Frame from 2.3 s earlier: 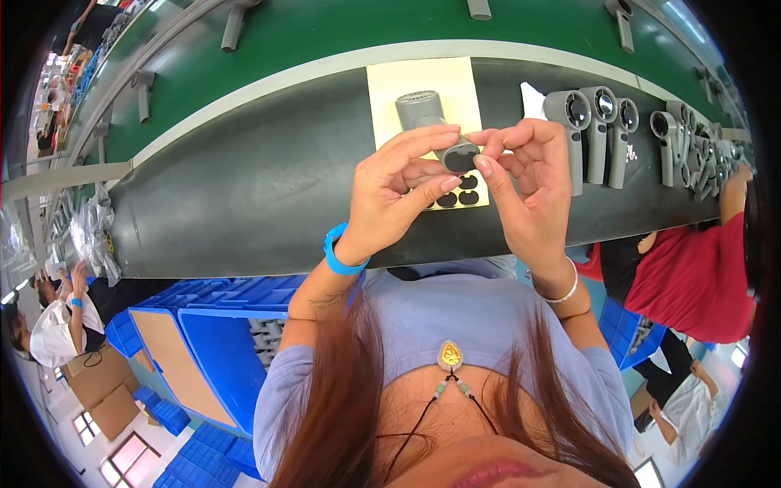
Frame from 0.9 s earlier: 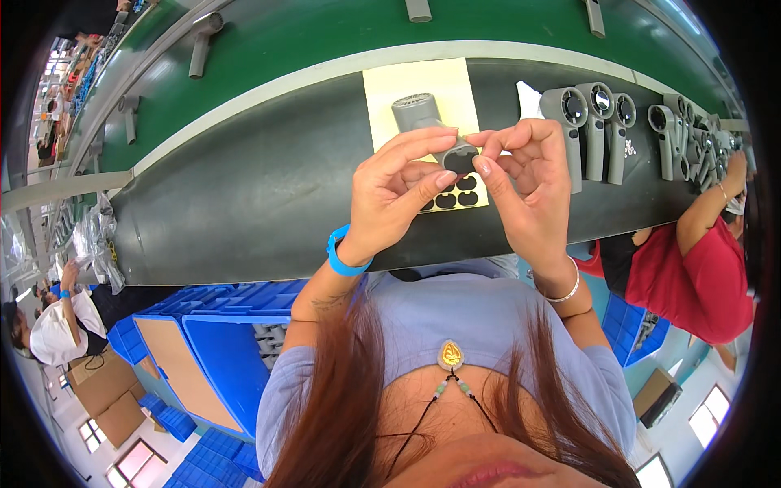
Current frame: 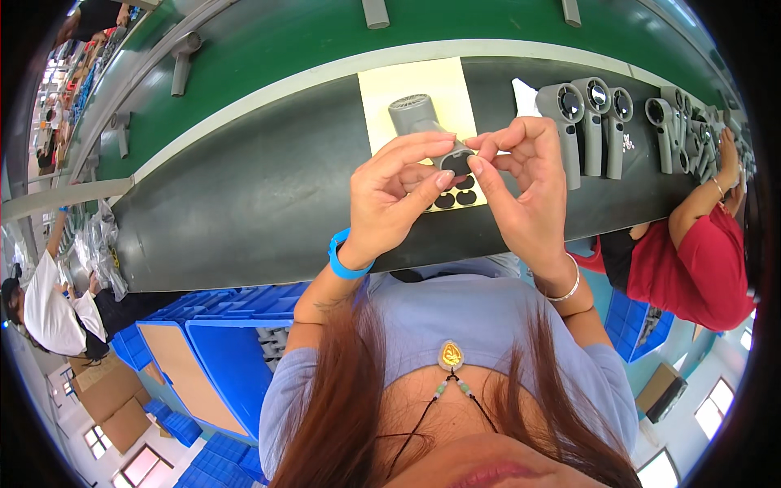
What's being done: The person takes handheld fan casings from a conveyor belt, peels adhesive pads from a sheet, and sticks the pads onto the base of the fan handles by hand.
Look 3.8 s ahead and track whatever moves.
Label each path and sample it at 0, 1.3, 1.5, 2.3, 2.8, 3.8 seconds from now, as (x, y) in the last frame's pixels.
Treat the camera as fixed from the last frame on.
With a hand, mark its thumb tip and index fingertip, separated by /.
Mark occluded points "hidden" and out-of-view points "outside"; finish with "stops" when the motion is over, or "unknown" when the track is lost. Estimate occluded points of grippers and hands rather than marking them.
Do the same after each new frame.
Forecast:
gray handheld fan casing: (423, 127) outside (238, 45) stops
gray handheld fan casing: (376, 12) (376, 12) outside (334, 168) (383, 139) (414, 139)
black oval adhesive pad: hidden (436, 173) (436, 173) (433, 170) (445, 166) (450, 182)
left hand: (443, 177)/(449, 144) (407, 10)/outside (326, 19)/(300, 0) (370, 139)/(339, 98) (396, 161)/(394, 113) (447, 201)/(450, 147)
right hand: (474, 161)/(499, 139) (474, 128)/(479, 113) (468, 143)/(472, 129) (446, 171)/(450, 159) (458, 163)/(459, 157) (471, 180)/(490, 146)

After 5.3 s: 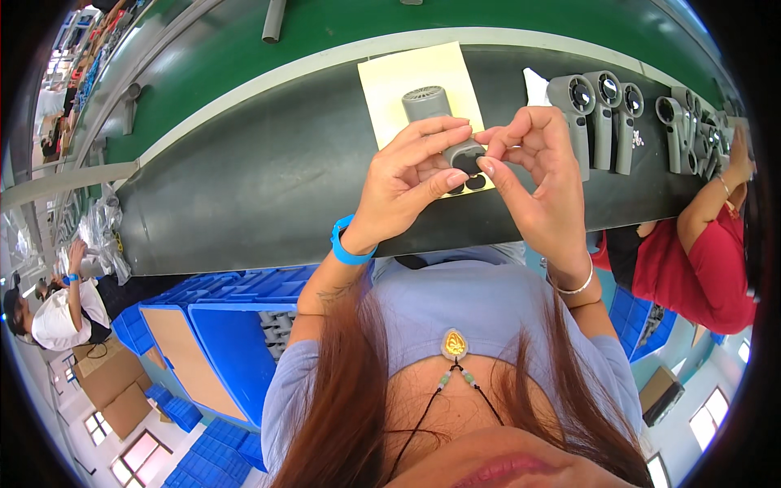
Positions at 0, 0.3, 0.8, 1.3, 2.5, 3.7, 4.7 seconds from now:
gray handheld fan casing: (434, 116) (439, 115) (448, 119) (440, 119) (230, 15) stops
gray handheld fan casing: outside outside outside outside (333, 9) (417, 139) (413, 142)
black oval adhesive pad: (401, 148) (401, 148) (401, 148) (401, 148) (401, 148) (461, 172) (450, 169)
left hand: (458, 176)/(467, 132) (461, 174)/(469, 133) (467, 173)/(475, 136) (462, 174)/(469, 142) (296, 16)/outside (437, 180)/(440, 136) (437, 181)/(445, 143)
right hand: (487, 161)/(507, 130) (488, 160)/(509, 130) (498, 166)/(513, 127) (495, 163)/(523, 121) (428, 150)/(428, 135) (481, 167)/(508, 130) (470, 168)/(492, 137)

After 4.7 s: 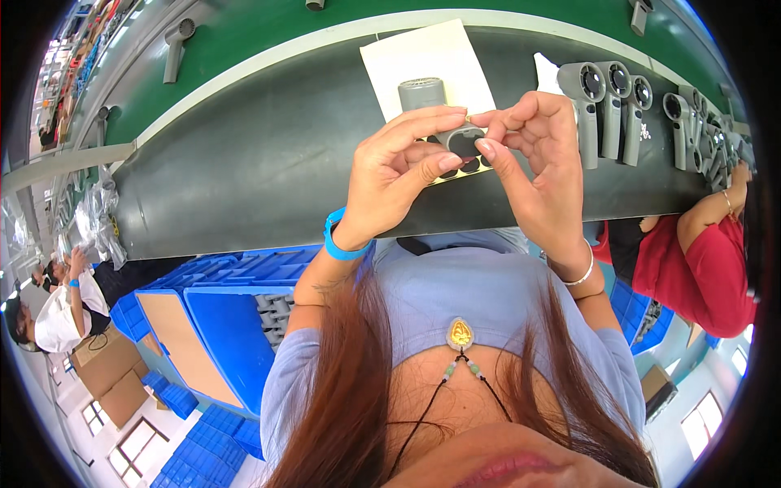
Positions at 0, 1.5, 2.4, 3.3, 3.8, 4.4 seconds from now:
gray handheld fan casing: (433, 107) outside (218, 18) stops
gray handheld fan casing: (639, 15) (639, 15) (639, 15) outside outside (498, 102)
black oval adhesive pad: (465, 144) (424, 52) hidden hidden hidden hidden
black oval adhesive pad: hidden (481, 139) (481, 142) outside outside (531, 59)
left hand: (450, 157)/(459, 118) (436, 63)/(423, 41) (445, 126)/(447, 94) (332, 382)/(351, 366) (334, 336)/(342, 318) (472, 130)/(474, 84)
right hand: (484, 144)/(508, 113) (472, 124)/(488, 91) (490, 143)/(495, 137) (580, 5)/outside outside (468, 130)/(511, 78)

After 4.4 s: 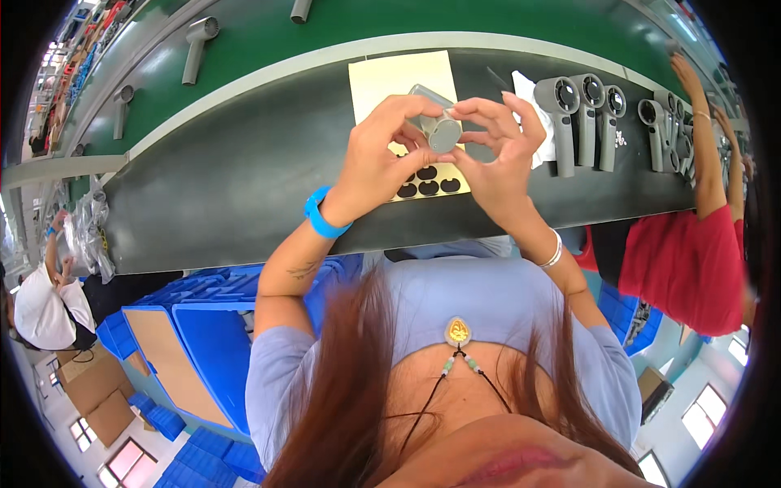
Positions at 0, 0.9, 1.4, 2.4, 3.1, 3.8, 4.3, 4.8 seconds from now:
gray handheld fan casing: (437, 120) (475, 93) (496, 89) (510, 81) (519, 80) (543, 80) (540, 86) outside
black oval adhesive pad: (495, 77) (478, 147) (483, 152) (493, 147) (491, 150) (493, 150) (493, 157) hidden
left hand: (440, 148)/(442, 104) (455, 159)/(467, 121) (470, 166)/(477, 126) (472, 162)/(479, 125) (472, 163)/(482, 128) (482, 164)/(489, 129) (483, 170)/(488, 135) (417, 16)/(409, 2)
right hand: (438, 147)/(477, 96) (497, 147)/(525, 109) (502, 152)/(529, 118) (510, 143)/(535, 113) (507, 147)/(533, 114) (513, 152)/(533, 115) (514, 155)/(538, 114) (502, 141)/(516, 111)

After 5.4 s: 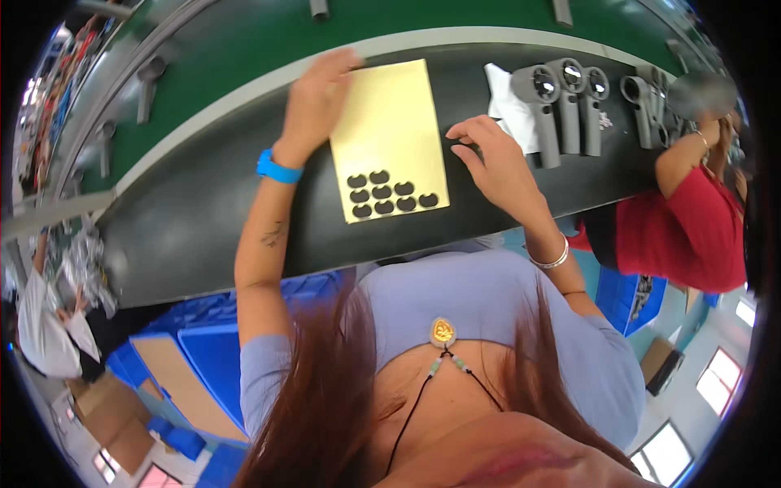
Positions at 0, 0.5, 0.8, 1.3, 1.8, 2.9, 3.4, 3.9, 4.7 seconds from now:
gray handheld fan casing: (542, 111) (542, 111) (542, 111) (542, 111) (538, 109) (416, 106) (401, 92) (407, 118) (382, 116)
black oval adhesive pad: (404, 188) (406, 179) (405, 180) (441, 173) hidden hidden hidden hidden (452, 124)
left hand: (349, 79)/(355, 63) (404, 131)/(393, 91) (401, 131)/(391, 90) (402, 130)/(392, 90) (399, 129)/(389, 92) (419, 124)/(434, 75) (410, 110)/(410, 69) (404, 135)/(412, 102) (387, 156)/(394, 121)
right hand: (460, 150)/(455, 137) (417, 179)/(419, 169) (417, 175)/(418, 171) (459, 171)/(459, 168) (532, 145)/(567, 131) unknown

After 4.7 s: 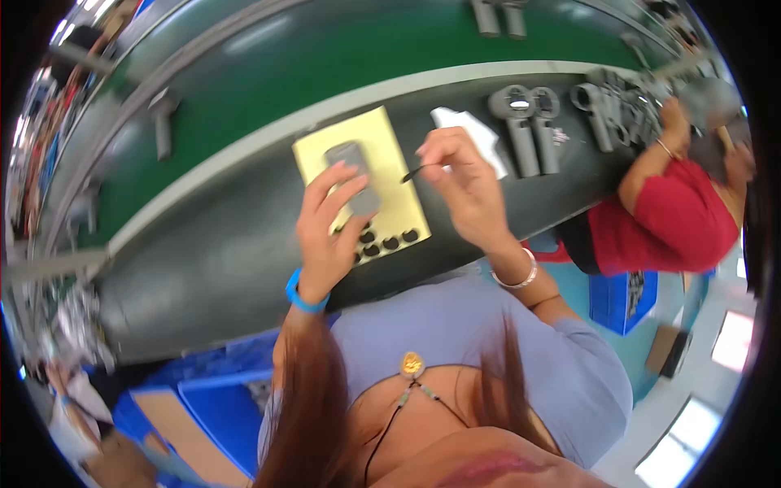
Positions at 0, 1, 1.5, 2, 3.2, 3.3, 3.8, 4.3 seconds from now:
gray handheld fan casing: (353, 177) (357, 175) (359, 173) (360, 173) (328, 120) (300, 86) (260, 51) (244, 81)
black oval adhesive pad: (410, 174) (385, 209) (388, 207) (387, 207) (338, 175) (314, 131) hidden hidden
left hand: (361, 212)/(363, 180) (382, 224)/(380, 186) (385, 221)/(384, 183) (385, 220)/(385, 184) (351, 179)/(339, 163) (328, 137)/(318, 127) (265, 81)/(274, 64) (373, 31)/(347, 16)
right hand: (426, 169)/(427, 163) (403, 202)/(416, 172) (406, 201)/(419, 170) (404, 202)/(418, 172) (396, 193)/(414, 152) (393, 188)/(409, 150) (416, 166)/(416, 155) (390, 212)/(387, 202)

